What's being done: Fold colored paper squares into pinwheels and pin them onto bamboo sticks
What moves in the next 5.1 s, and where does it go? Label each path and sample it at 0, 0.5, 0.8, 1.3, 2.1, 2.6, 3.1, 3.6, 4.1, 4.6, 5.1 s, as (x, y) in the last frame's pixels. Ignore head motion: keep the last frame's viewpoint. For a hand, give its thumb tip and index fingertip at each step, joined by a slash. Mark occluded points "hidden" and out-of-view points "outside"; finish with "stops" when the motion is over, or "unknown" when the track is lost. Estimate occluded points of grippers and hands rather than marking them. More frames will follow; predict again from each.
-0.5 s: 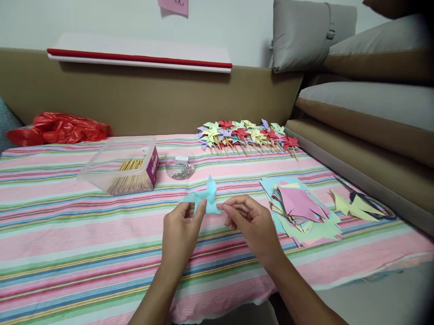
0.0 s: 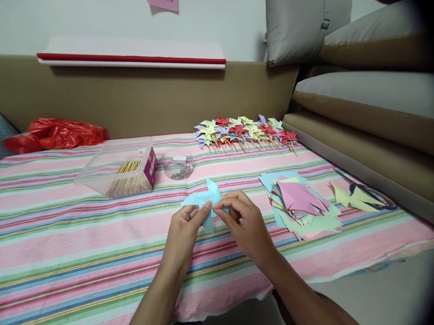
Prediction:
light blue paper pinwheel: (207, 200) (210, 200) (211, 200) (214, 202) (220, 200) (220, 200) (219, 200) (221, 207) (216, 220) (201, 206) (210, 168)
left hand: (213, 203)/(203, 218) (216, 204)/(199, 220) (215, 204)/(197, 221) (220, 206)/(202, 224) (222, 209)/(221, 213) (221, 208)/(219, 207) (219, 207)/(218, 206) (214, 212)/(219, 208) (206, 219)/(218, 212) (196, 207)/(199, 202) (114, 159)/(114, 164)
right hand: (218, 207)/(215, 211) (219, 207)/(217, 209) (220, 207)/(219, 210) (223, 208)/(222, 212) (224, 208)/(230, 194) (223, 206)/(222, 205) (224, 207)/(222, 207) (226, 208)/(224, 206) (232, 214)/(221, 213) (206, 201)/(203, 205) (205, 173)/(207, 183)

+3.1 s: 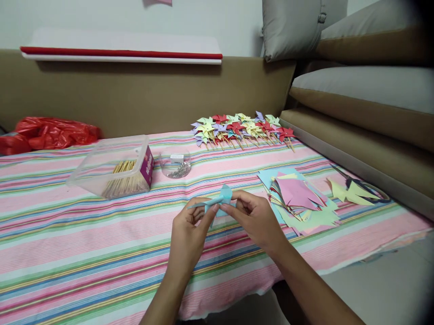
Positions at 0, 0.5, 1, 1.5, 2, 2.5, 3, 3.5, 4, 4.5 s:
light blue paper pinwheel: (218, 199) (220, 206) (216, 219) (200, 205) (208, 166) (233, 165) (259, 193) (245, 182) (239, 195) (244, 227)
bamboo stick: hidden hidden hidden hidden hidden hidden hidden hidden (172, 184) (193, 237)
left hand: (219, 206)/(217, 205) (213, 211)/(219, 206) (205, 218)/(217, 210) (195, 206)/(198, 201) (108, 158)/(108, 164) (134, 177)/(130, 177) (134, 174)/(129, 173) unknown
right hand: (223, 206)/(221, 205) (226, 206)/(223, 204) (232, 212)/(220, 211) (205, 200)/(202, 204) (203, 171)/(206, 181) (229, 173)/(233, 183) (261, 200)/(258, 199) (245, 188)/(243, 193) (240, 199)/(240, 207) (245, 229)/(238, 227)

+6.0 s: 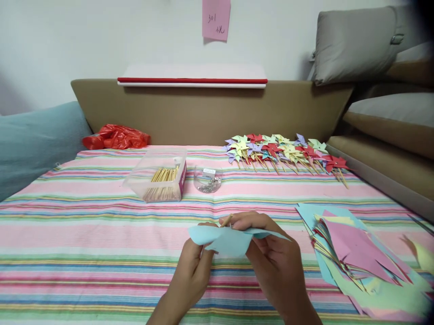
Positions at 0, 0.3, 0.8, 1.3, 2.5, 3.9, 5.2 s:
light blue paper pinwheel: (231, 239) (226, 240) (223, 243) (222, 246) (232, 258) (245, 216) (215, 177)
small metal pin: (230, 225) (229, 224) (230, 225) (229, 227) (224, 238) hidden hidden
bamboo stick: (220, 226) (221, 226) (220, 228) (219, 229) (212, 237) hidden (205, 200)
left hand: (213, 241)/(220, 246) (215, 240)/(217, 256) (213, 240)/(227, 241) (213, 242)/(226, 238) (208, 242)/(216, 241) (211, 239)/(222, 239) (208, 212)/(217, 212)
right hand: (238, 233)/(233, 233) (238, 232)/(233, 231) (241, 233)/(233, 233) (241, 235)/(234, 234) (239, 240)/(229, 244) (236, 222)/(247, 212) (230, 214)/(230, 232)

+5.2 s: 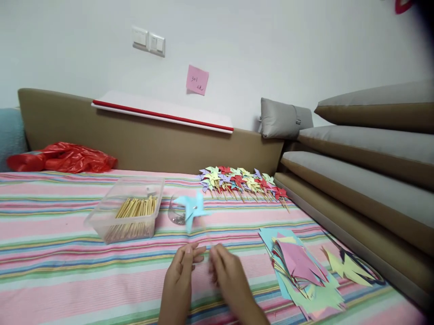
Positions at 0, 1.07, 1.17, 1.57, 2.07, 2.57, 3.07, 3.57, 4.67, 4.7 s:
light blue paper pinwheel: (192, 208) (218, 175) stops
pink slit paper square: (300, 262) hidden hidden (308, 260) (313, 260) (325, 256) (293, 281) (248, 316) outside outside
light blue slit paper square: hidden hidden hidden hidden hidden hidden (241, 247) (224, 274) (219, 288) (218, 288)
red slit paper square: hidden hidden hidden hidden (295, 262) (308, 264) outside outside (355, 253) (337, 252)
right hand: (213, 247)/(212, 267) (229, 194)/(233, 192) (239, 194)/(243, 193) (303, 258)/(296, 244) (304, 262)/(294, 255) (319, 252)/(306, 246) (250, 243)/(245, 252) outside/(370, 311) (352, 254)/(355, 241) (335, 248)/(341, 235)

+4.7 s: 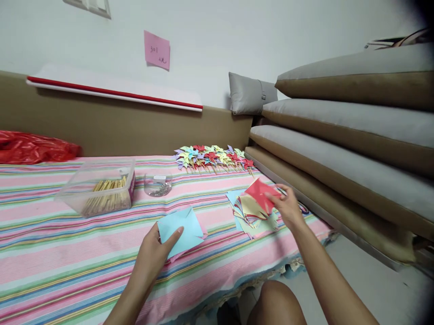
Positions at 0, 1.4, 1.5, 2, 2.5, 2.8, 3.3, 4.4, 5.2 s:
pink slit paper square: (187, 247) (185, 200) (186, 198) (187, 215) (245, 180) (255, 207) stops
light blue slit paper square: (180, 231) (170, 208) (171, 206) (177, 207) (174, 206) (178, 208) (166, 202) (176, 200) (176, 202)
red slit paper square: (263, 194) (241, 205) stops
left hand: (182, 225)/(176, 224) (170, 204)/(172, 205) (170, 202)/(171, 201) (167, 204)/(171, 208) (163, 202)/(168, 200) (172, 204)/(156, 195) (161, 201)/(154, 196) (178, 206)/(176, 203) (178, 205)/(175, 201)
right hand: (267, 194)/(275, 186) (178, 202)/(182, 193) (180, 199)/(184, 192) (190, 195)/(190, 205) (253, 182)/(255, 178) (259, 221)/(254, 214) (172, 216)/(165, 210) (183, 206)/(185, 210) (188, 200)/(193, 195)

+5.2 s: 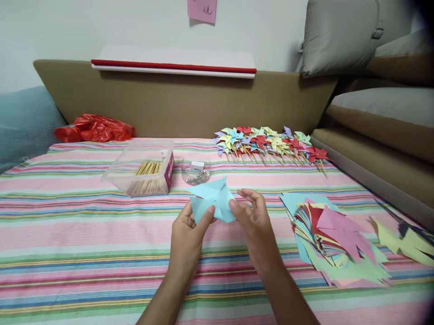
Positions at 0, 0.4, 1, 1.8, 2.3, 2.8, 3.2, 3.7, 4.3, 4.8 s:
light blue slit paper square: (214, 200) (226, 214) (226, 204) (201, 200) (210, 203) (210, 205) (209, 203) (212, 205) stops
left hand: (215, 206)/(212, 197) (226, 217)/(225, 206) (225, 211)/(228, 213) (203, 202)/(199, 209) (209, 206)/(201, 216) (209, 208)/(203, 217) (210, 208)/(203, 219) (217, 211)/(208, 221) (219, 215)/(212, 222) (218, 213)/(211, 224)
right hand: (231, 202)/(236, 193) (225, 214)/(223, 209) (228, 204)/(223, 198) (225, 219)/(222, 210) (215, 226)/(211, 228) (214, 230)/(208, 233) (215, 228)/(208, 230) (225, 214)/(226, 210) (224, 214)/(228, 206) (223, 215)/(220, 217)

